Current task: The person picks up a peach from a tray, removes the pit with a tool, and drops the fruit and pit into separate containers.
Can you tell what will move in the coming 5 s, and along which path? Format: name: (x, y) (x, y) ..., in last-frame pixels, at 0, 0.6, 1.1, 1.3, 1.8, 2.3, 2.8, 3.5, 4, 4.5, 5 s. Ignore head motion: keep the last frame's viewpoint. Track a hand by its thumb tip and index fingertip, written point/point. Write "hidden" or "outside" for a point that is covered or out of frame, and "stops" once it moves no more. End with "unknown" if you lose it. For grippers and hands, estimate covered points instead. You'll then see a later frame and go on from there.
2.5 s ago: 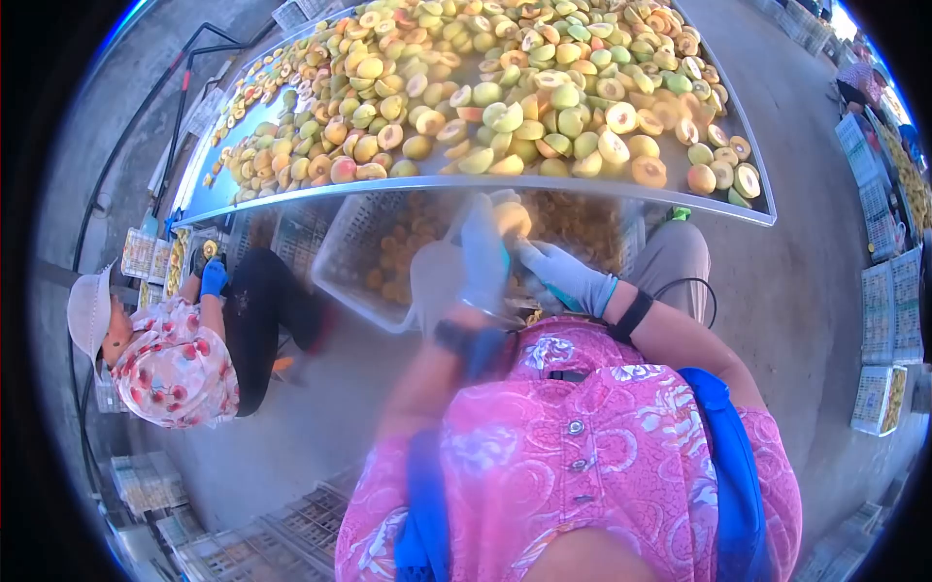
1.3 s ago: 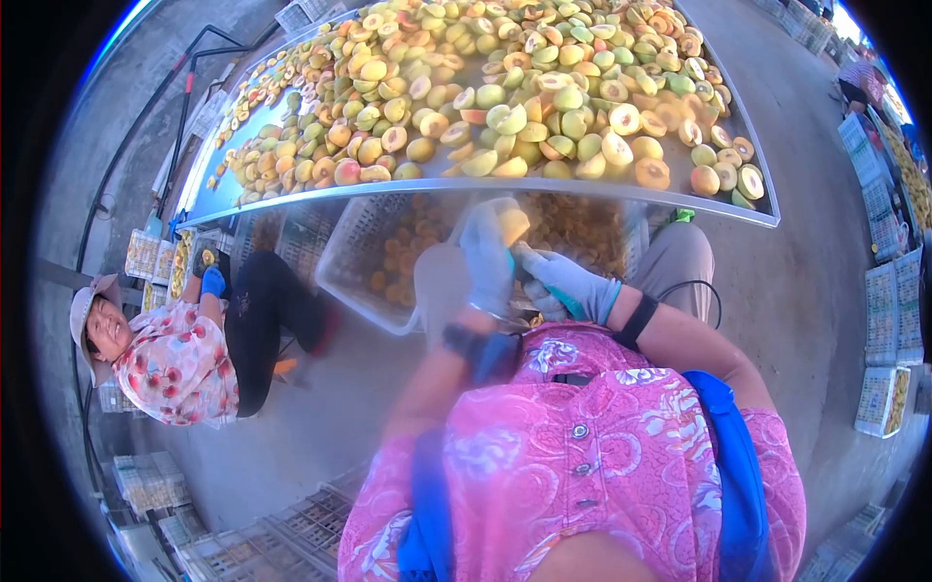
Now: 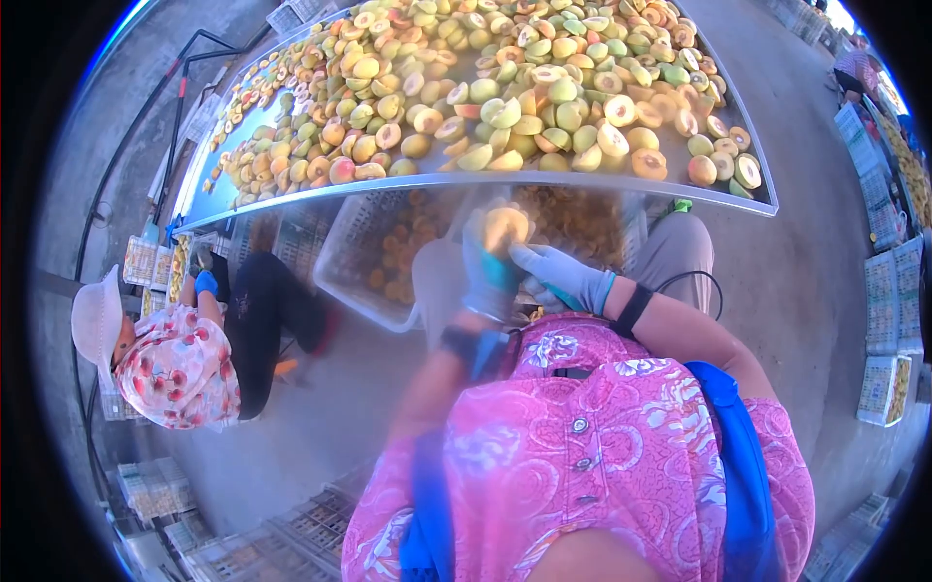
metal pitting tool: (513, 246) (506, 250) (509, 244) (508, 243) (511, 249) (505, 253) (511, 252) (515, 254) (510, 257) (506, 260) (519, 216)
yellow-orange peach half: (505, 227) (504, 233) (512, 229) (514, 229) (509, 238) (504, 237) (509, 234) (517, 235) (505, 234) (501, 240) (485, 258)
left hand: (499, 221)/(507, 204) (475, 205)/(514, 206) (491, 204)/(511, 207) (486, 203)/(515, 208) (498, 216)/(525, 220) (478, 211)/(506, 211) (475, 207)/(506, 205) (497, 212)/(522, 217) (469, 215)/(505, 209) (483, 220)/(500, 218) (456, 236)/(488, 235)
right hand: (514, 249)/(509, 272) (511, 257)/(522, 275) (516, 248)/(516, 275) (519, 247)/(518, 275) (515, 244)/(517, 269) (510, 254)/(515, 280) (516, 259)/(519, 276) (518, 261)/(510, 277) (510, 261)/(503, 272) (503, 267)/(504, 276) (532, 223)/(531, 248)

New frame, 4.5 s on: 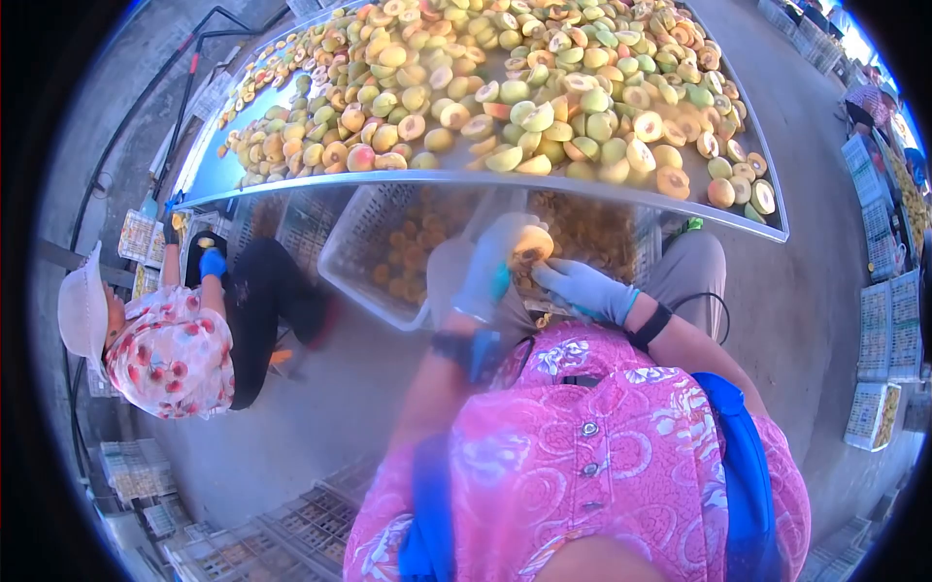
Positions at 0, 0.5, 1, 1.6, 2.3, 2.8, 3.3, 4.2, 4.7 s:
metal pitting tool: (536, 265) (557, 222) (577, 225) (580, 223) (552, 203) (550, 215) (551, 229) (553, 252) (543, 261)
yellow-orange peach half: (532, 244) (512, 262) hidden hidden hidden hidden hidden hidden hidden
yellow peach half: hidden hidden hidden (480, 147) (530, 196) (537, 208) (547, 212) (554, 239) (547, 245)
left hand: (516, 223)/(530, 223) (485, 237)/(517, 238) (420, 187)/(415, 179) (485, 155)/(465, 149) (525, 182)/(539, 174) (526, 196)/(542, 186) (512, 186)/(546, 197) (525, 195)/(562, 232) (514, 203)/(555, 234)
right hand: (535, 273)/(531, 282) (569, 230)/(565, 256) (583, 234)/(574, 251) (588, 234)/(579, 253) (553, 228)/(555, 224) (548, 225)/(544, 231) (548, 240)/(542, 248) (563, 256)/(558, 283) (557, 260)/(554, 287)

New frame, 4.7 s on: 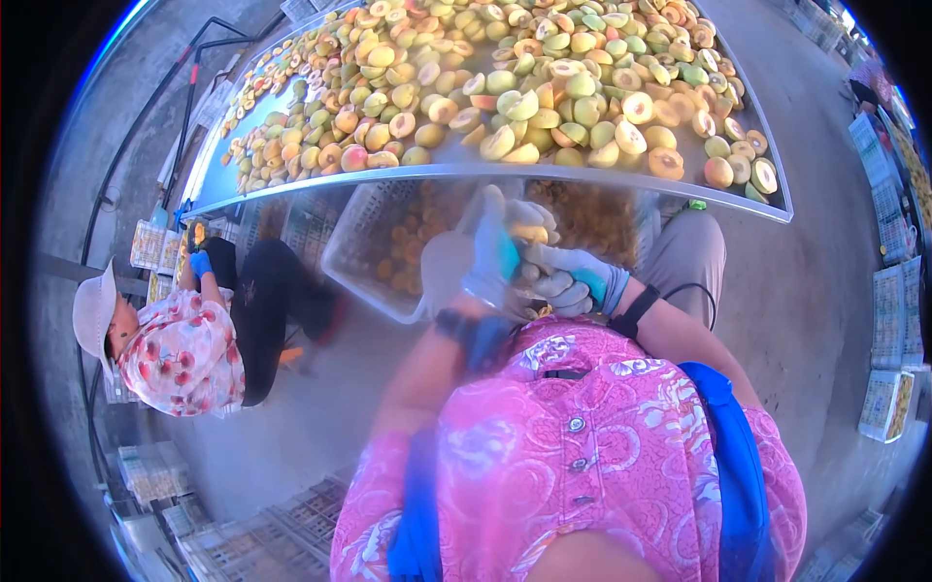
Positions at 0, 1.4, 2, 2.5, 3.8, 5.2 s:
metal pitting tool: (524, 249) (560, 206) (557, 194) (549, 208) (527, 244) (555, 225)
yellow peach half: (497, 144) (511, 141) (532, 190) (534, 199) (536, 225) hidden
left hand: (492, 193)/(537, 221) (512, 147)/(491, 133) (502, 169)/(533, 159) (505, 178)/(530, 173) (507, 183)/(547, 216) (512, 143)/(472, 122)
right hand: (539, 247)/(536, 275) (571, 214)/(559, 239) (551, 202)/(543, 209) (545, 219)/(538, 223) (537, 246)/(530, 272) (561, 219)/(554, 240)

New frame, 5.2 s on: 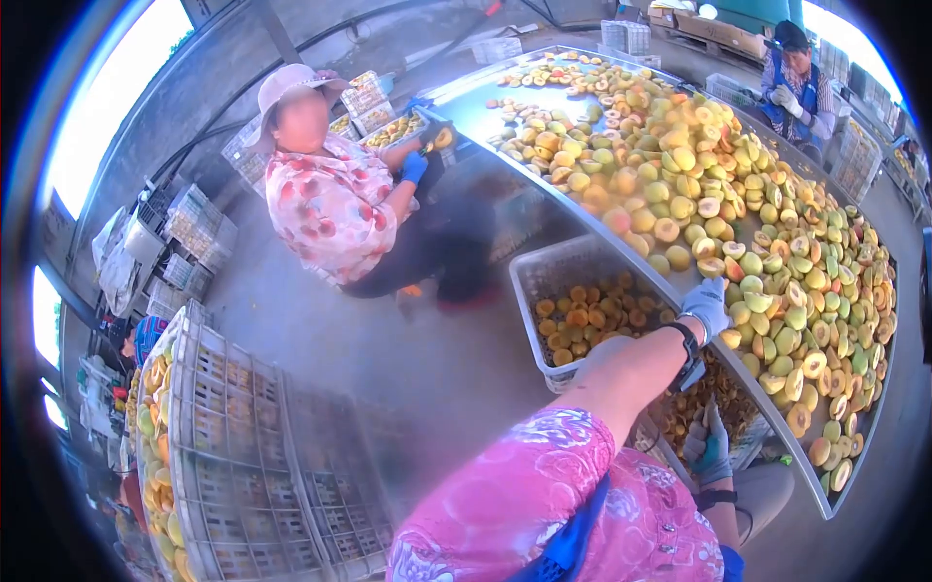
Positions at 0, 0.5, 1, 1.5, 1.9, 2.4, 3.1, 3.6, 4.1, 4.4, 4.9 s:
metal pitting tool: (711, 406) (717, 391) hidden hidden hidden (739, 386) (733, 387) (719, 399) (723, 397) (722, 412) (710, 419)
yellow peach half: hidden hidden hidden hidden (731, 304) (740, 369) (735, 378) (727, 394) (737, 390) (727, 400) (726, 416)
left hand: (732, 324)/(719, 283) (720, 315)/(722, 300) (731, 324)/(724, 285) (728, 324)/(721, 287) (711, 290)/(716, 287) (727, 348)/(740, 342) (718, 346)/(734, 355) (724, 363)/(728, 376) (727, 360)/(735, 368) (724, 358)/(729, 384) (728, 371)/(720, 413)
right hand: (717, 405)/(701, 416) (708, 400)/(705, 407) (731, 414)/(734, 393) (695, 526)/(707, 510) (718, 475)/(725, 462) (733, 398)/(723, 400) (721, 400)/(725, 402) (709, 413)/(713, 413) (724, 404)/(710, 401) (730, 430)/(712, 441) (714, 425)/(700, 447)

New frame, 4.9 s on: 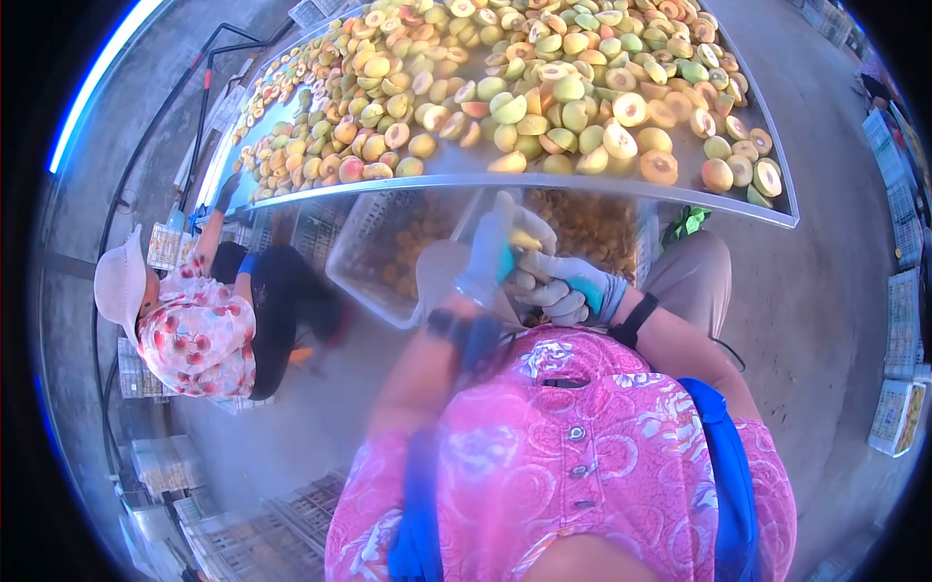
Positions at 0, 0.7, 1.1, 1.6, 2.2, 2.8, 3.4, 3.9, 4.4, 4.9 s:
metal pitting tool: (520, 255) (548, 231) (554, 230) (545, 202) (542, 212) (542, 216) (541, 218) (523, 238) (515, 254) (548, 236)
yellow peach half: (507, 163) (507, 163) (511, 152) (511, 189) (524, 203) (523, 213) (528, 212) (518, 222) (519, 234) (458, 206)
left hand: (500, 199)/(540, 236) (498, 157)/(480, 149) (520, 163)/(493, 143) (525, 190)/(522, 178) (498, 189)/(521, 181) (514, 200)/(537, 190) (492, 180)/(530, 185) (491, 181)/(527, 201) (495, 189)/(535, 223) (426, 188)/(455, 183)
right hand: (532, 256)/(537, 286) (564, 236)/(553, 261) (560, 231)/(551, 259) (546, 221)/(537, 228) (536, 236)/(551, 228) (536, 239)/(544, 227) (539, 235)/(544, 232) (524, 245)/(525, 256) (529, 257)/(529, 284) (565, 236)/(563, 266)

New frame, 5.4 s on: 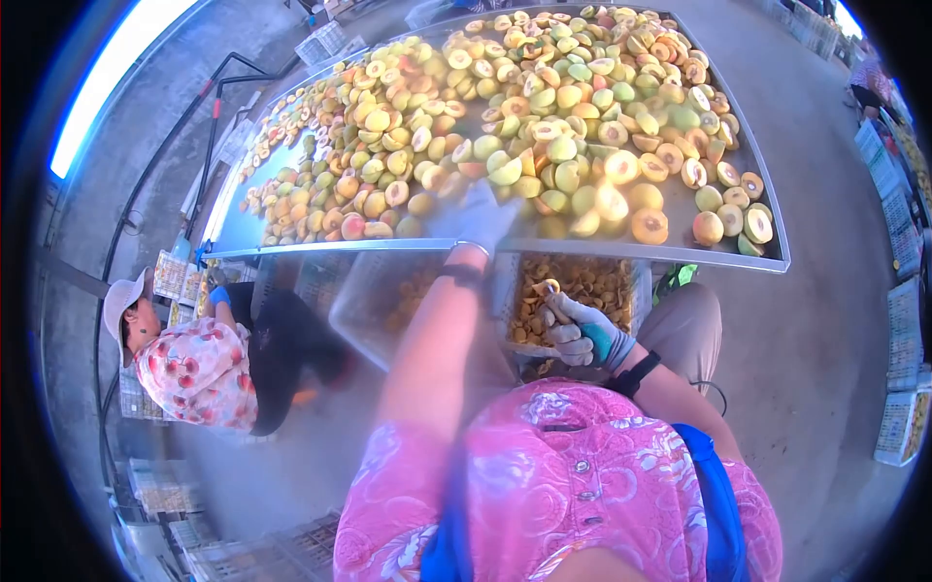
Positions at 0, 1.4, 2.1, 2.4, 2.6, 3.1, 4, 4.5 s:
metal pitting tool: (550, 294) (538, 290) (527, 324) (523, 321) (528, 323) (543, 297) (524, 302) (523, 294)
yellow peach half: hidden (525, 279) (533, 303) (521, 306) (526, 306) (452, 272) hidden hidden
yellow-green peach half: hidden (495, 205) (495, 205) (495, 205) (495, 205) (495, 205) (467, 199) (480, 238)
left hand: (517, 200)/(485, 183) (509, 263)/(528, 261) (512, 267)/(538, 297) (491, 267)/(538, 294) (505, 266)/(533, 293) (424, 246)/(448, 240) (499, 224)/(490, 202) (465, 232)/(477, 217)
right hand: (564, 293)/(551, 318) (533, 298)/(534, 298) (537, 324)/(532, 355) (538, 319)/(540, 348) (533, 317)/(528, 340) (559, 302)/(555, 329) (543, 304)/(527, 326) (529, 305)/(528, 323)

